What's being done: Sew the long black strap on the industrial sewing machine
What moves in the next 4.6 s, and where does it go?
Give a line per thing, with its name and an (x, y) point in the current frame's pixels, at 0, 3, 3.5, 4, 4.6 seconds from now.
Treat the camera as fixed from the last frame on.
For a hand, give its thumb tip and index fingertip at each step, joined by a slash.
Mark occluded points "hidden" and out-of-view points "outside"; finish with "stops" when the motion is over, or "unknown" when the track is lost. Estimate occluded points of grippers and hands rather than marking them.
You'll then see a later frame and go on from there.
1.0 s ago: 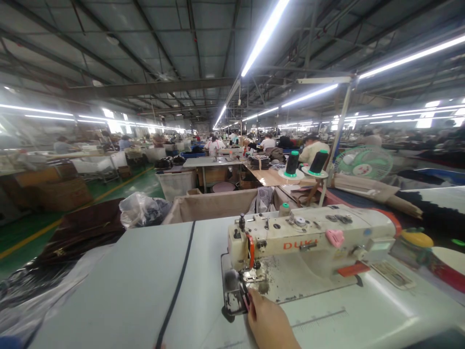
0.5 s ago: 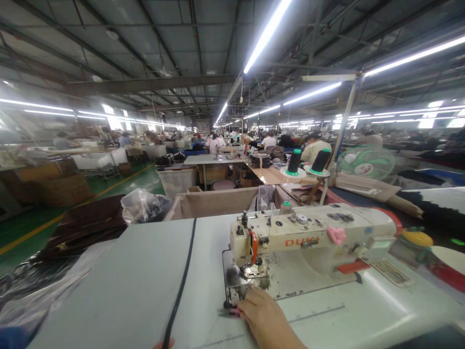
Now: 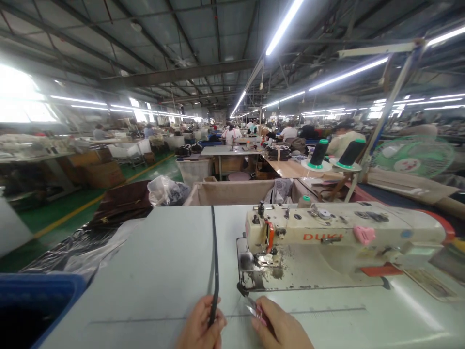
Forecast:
long black strap: hidden (223, 272) (229, 277) (243, 266) (254, 270)
pink thread snips: (255, 311) (246, 306) (300, 292) (321, 284) (321, 284)
right hand: (259, 319)/(259, 323) (234, 306)/(234, 303) (299, 296)/(302, 283) (261, 338)/(248, 326) (268, 309)/(255, 294)

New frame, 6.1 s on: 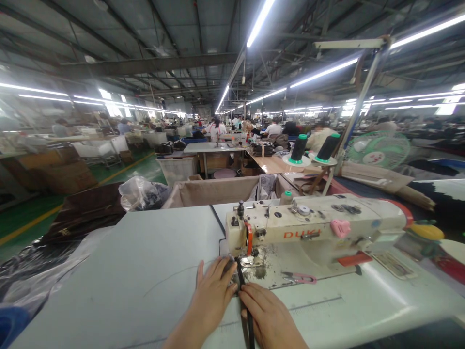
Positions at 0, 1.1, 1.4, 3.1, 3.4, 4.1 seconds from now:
right hand: (247, 307)/(238, 294) (244, 326)/(244, 312) (245, 325)/(242, 306) (323, 210)/(312, 203) (321, 205)/(306, 196) (317, 205)/(296, 204)

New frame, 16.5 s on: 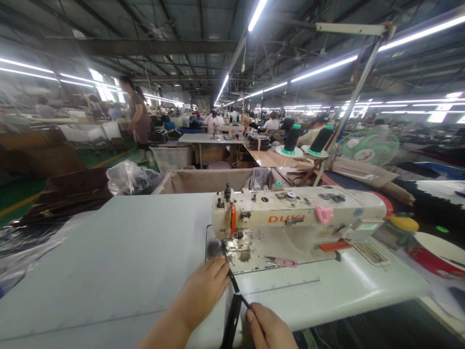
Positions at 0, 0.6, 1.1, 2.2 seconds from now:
left hand: (227, 275)/(231, 267) (226, 276)/(232, 269) (237, 314)/(237, 304) (236, 299)/(239, 294)
right hand: (249, 308)/(242, 318) (243, 306)/(241, 308) (245, 307)/(239, 307) unknown

